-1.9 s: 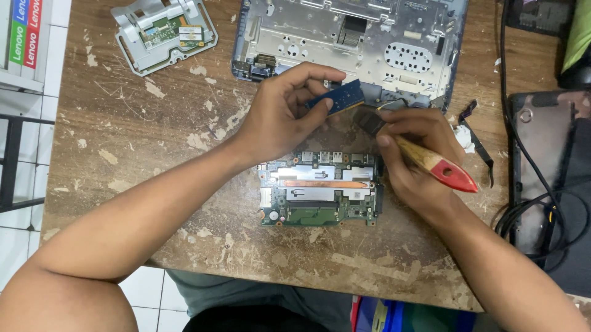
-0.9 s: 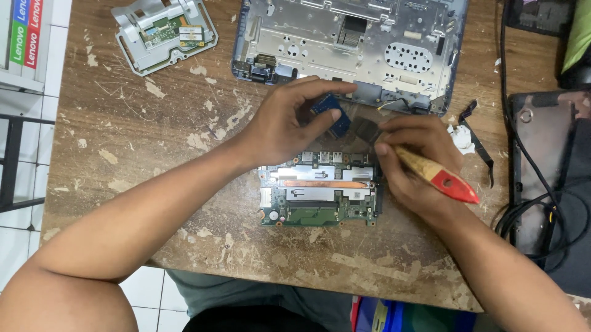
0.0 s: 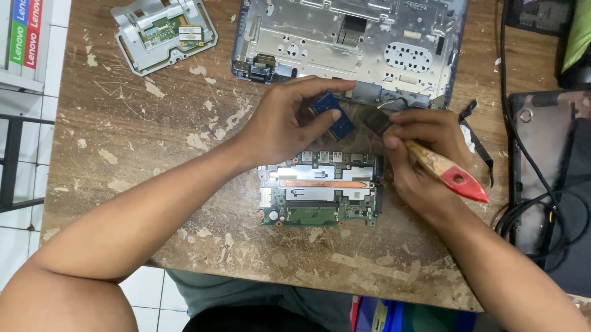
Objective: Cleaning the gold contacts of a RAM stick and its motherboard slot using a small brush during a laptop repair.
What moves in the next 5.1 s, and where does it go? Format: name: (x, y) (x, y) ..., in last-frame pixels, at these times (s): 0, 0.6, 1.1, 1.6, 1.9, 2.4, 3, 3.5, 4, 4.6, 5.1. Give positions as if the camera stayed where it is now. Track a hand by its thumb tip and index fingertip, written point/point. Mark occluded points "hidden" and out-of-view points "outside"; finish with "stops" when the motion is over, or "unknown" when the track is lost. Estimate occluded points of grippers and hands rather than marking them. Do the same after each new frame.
wooden brush with red tip: (425, 157) (406, 164) (401, 182) (423, 153) (415, 176) (409, 174) (414, 178) (391, 192) (406, 176) (410, 177) (397, 188)
left hand: (337, 115)/(352, 88) (338, 120)/(356, 100) (338, 118)/(354, 97) (340, 125)/(354, 106) (340, 118)/(348, 105) (337, 116)/(344, 108) (337, 111)/(337, 104) (336, 108)/(335, 99) (339, 112)/(337, 104) stops
right hand: (387, 134)/(401, 133) (363, 154)/(379, 146) (355, 182)/(378, 167) (388, 136)/(405, 133) (373, 164)/(391, 156) (373, 155)/(395, 151) (376, 158)/(398, 154) (354, 187)/(364, 172) (371, 160)/(387, 156) (375, 159)/(391, 157) (359, 178)/(372, 168)

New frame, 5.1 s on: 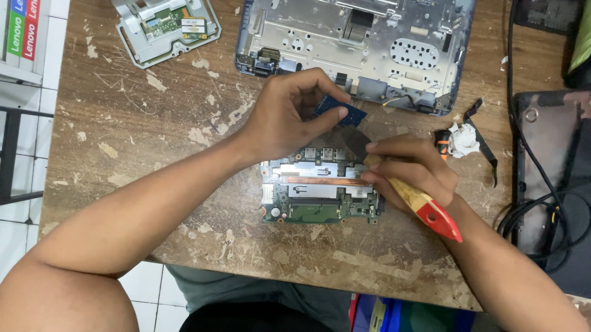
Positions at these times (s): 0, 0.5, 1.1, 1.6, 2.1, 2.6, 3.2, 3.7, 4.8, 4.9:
blue RAM stick: (340, 113) (338, 113) (351, 108) (350, 108) (349, 112) (349, 110) (348, 107) stops
wooden brush with red tip: (402, 186) (387, 186) (410, 172) (383, 185) (394, 178) (404, 171) (403, 169) (405, 176) (389, 179) (390, 184)
left hand: (345, 112)/(344, 104) (345, 113)/(343, 106) (344, 109)/(351, 96) (342, 108)/(351, 96) (344, 115)/(351, 103) (342, 109)/(348, 100) (342, 104)/(348, 96) (341, 102)/(344, 95) (340, 100)/(341, 93) (339, 99)/(340, 92)
right hand: (362, 175)/(376, 166) (353, 180)/(363, 166) (378, 156)/(393, 151) (354, 178)/(355, 168) (362, 166)/(372, 158) (373, 154)/(385, 151) (372, 151)/(385, 150) (374, 162)/(387, 157) (357, 169)/(365, 163) (358, 172)/(366, 165)

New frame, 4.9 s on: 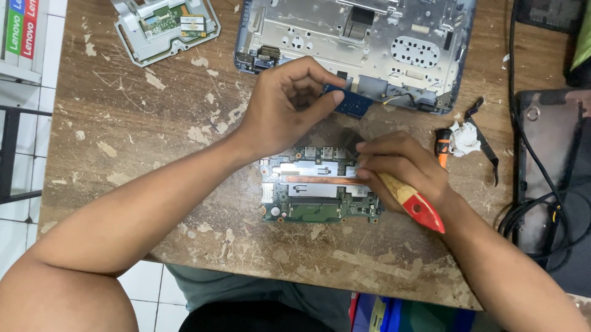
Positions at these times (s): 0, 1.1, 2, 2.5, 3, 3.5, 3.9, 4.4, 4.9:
blue RAM stick: (348, 101) (348, 104) (348, 104) (324, 96) (332, 91) (347, 113) (342, 113) (341, 99) (339, 108)
wooden brush with red tip: (391, 183) (383, 184) (388, 173) (395, 182) (410, 172) (389, 183) (422, 162) (380, 186) (419, 162)
left hand: (339, 97)/(340, 90) (341, 98)/(342, 91) (343, 104)/(346, 95) (335, 86)/(348, 60) (340, 99)/(345, 76) (346, 115)/(358, 100) (342, 114)/(356, 99) (340, 101)/(341, 92) (338, 111)/(344, 105)
right hand: (359, 171)/(366, 164) (355, 174)/(359, 168) (362, 164)/(368, 157) (366, 172)/(371, 162) (386, 157)/(395, 151) (357, 175)/(369, 162) (395, 136)/(410, 136) (350, 177)/(352, 166) (392, 142)/(405, 139)

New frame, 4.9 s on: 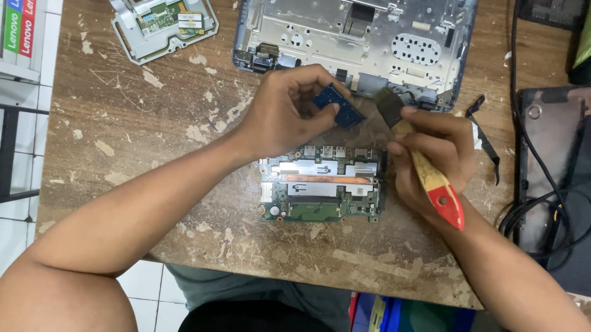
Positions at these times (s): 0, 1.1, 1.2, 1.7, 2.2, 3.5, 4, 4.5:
blue RAM stick: (339, 107) (338, 95) (339, 94) (339, 106) (344, 107) (348, 108) (340, 110) (335, 102)
wooden brush with red tip: (420, 161) (385, 184) (381, 189) (405, 172) (405, 171) (377, 187) (419, 158) (382, 188)
left hand: (338, 110)/(344, 104) (339, 99)/(345, 86) (340, 97)/(345, 85) (339, 110)/(347, 100) (342, 111)/(350, 96) (345, 111)/(354, 91) (340, 111)/(354, 93) (337, 105)/(349, 87)
right hand: (393, 141)/(405, 138) (356, 175)/(359, 164) (352, 183)/(353, 171) (374, 153)/(388, 147) (372, 151)/(388, 145) (350, 184)/(352, 170) (392, 133)/(405, 137) (354, 181)/(356, 167)

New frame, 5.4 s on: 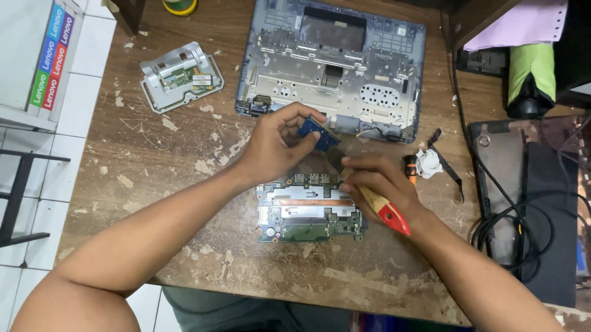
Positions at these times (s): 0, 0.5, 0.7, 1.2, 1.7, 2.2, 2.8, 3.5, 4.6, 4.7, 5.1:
blue RAM stick: (319, 135) (317, 138) (321, 140) (324, 148) (324, 148) (330, 152) (330, 155) (330, 146) (328, 154) stops
wooden brush with red tip: (368, 193) (374, 180) (377, 186) (383, 183) (371, 193) (368, 205) (383, 178) (367, 185) stops
left hand: (315, 136)/(327, 119) (316, 140)/(327, 126) (317, 141)/(328, 126) (321, 151)/(333, 136) (324, 153)/(334, 139) (325, 153)/(335, 140) (327, 147)/(339, 139) (325, 141)/(326, 132) (328, 161)/(334, 139) (327, 159)/(334, 138) (323, 158)/(336, 138)
right hand: (344, 185)/(343, 179) (353, 167)/(352, 166) (352, 174)/(352, 169) (360, 167)/(362, 166) (350, 183)/(351, 179) (339, 193)/(342, 191) (363, 163)/(364, 163) (339, 173)/(357, 154) (346, 169)/(351, 148) stops

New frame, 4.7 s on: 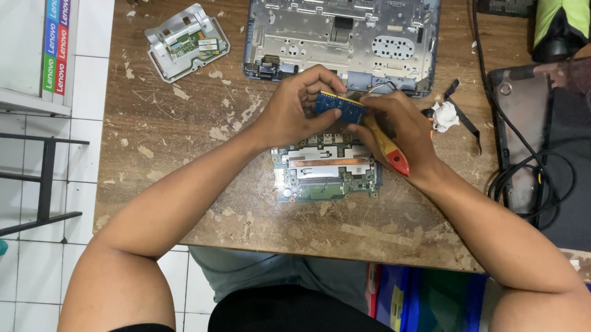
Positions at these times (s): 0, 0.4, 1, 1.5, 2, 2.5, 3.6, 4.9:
left hand: (338, 113)/(344, 90) (334, 113)/(347, 89) (341, 111)/(347, 94) (343, 113)/(348, 96) (341, 113)/(347, 99) (340, 109)/(347, 99) outside/(290, 321) outside/(316, 327)

